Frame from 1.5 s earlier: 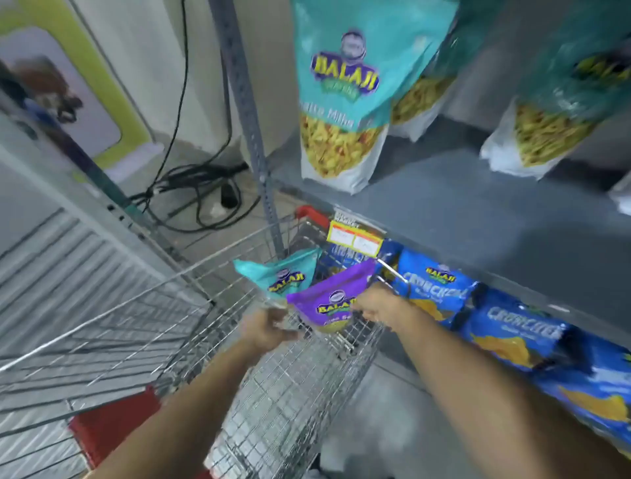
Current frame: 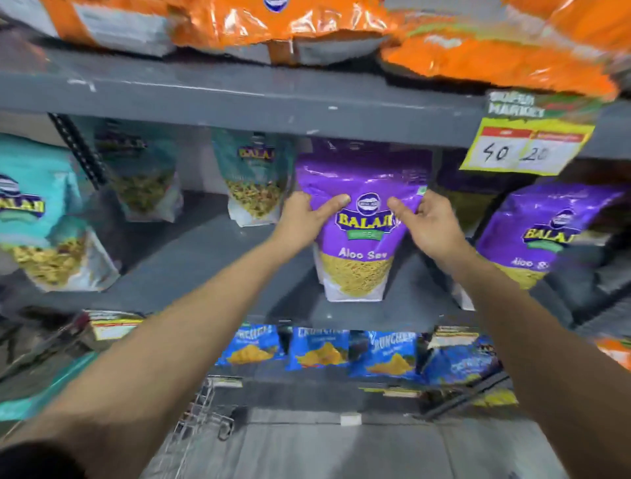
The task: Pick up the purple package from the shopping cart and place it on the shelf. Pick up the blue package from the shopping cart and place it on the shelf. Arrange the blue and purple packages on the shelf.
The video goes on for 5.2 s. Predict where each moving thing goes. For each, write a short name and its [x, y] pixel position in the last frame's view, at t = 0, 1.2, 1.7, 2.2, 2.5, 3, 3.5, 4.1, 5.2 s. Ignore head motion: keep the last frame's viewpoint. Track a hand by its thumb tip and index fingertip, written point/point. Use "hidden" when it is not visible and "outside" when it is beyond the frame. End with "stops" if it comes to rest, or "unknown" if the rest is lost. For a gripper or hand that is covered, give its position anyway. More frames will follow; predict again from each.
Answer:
purple Balaji Aloo Sev packet: [361, 225] hidden hidden [387, 223] [387, 223] [387, 223] [387, 223] [387, 223] [376, 230]
teal Balaji Khatta Mitha packet: hidden [74, 397] [33, 412] [108, 247] [200, 214] [209, 206] [210, 218] [203, 221] [188, 222]
left hand: [343, 200]/[337, 217] [56, 421]/[41, 428] [6, 413]/[13, 412] [62, 231]/[63, 224] [175, 196]/[177, 193] [166, 183]/[161, 176] [189, 276]/[186, 252] [184, 284]/[169, 255] [353, 292]/[343, 283]
right hand: [391, 204]/[387, 196] [87, 393]/[110, 358] [59, 380]/[89, 391] [128, 213]/[188, 247] [215, 184]/[251, 219] [245, 193]/[254, 184] [206, 287]/[226, 250] [204, 295]/[232, 256] [373, 299]/[385, 267]

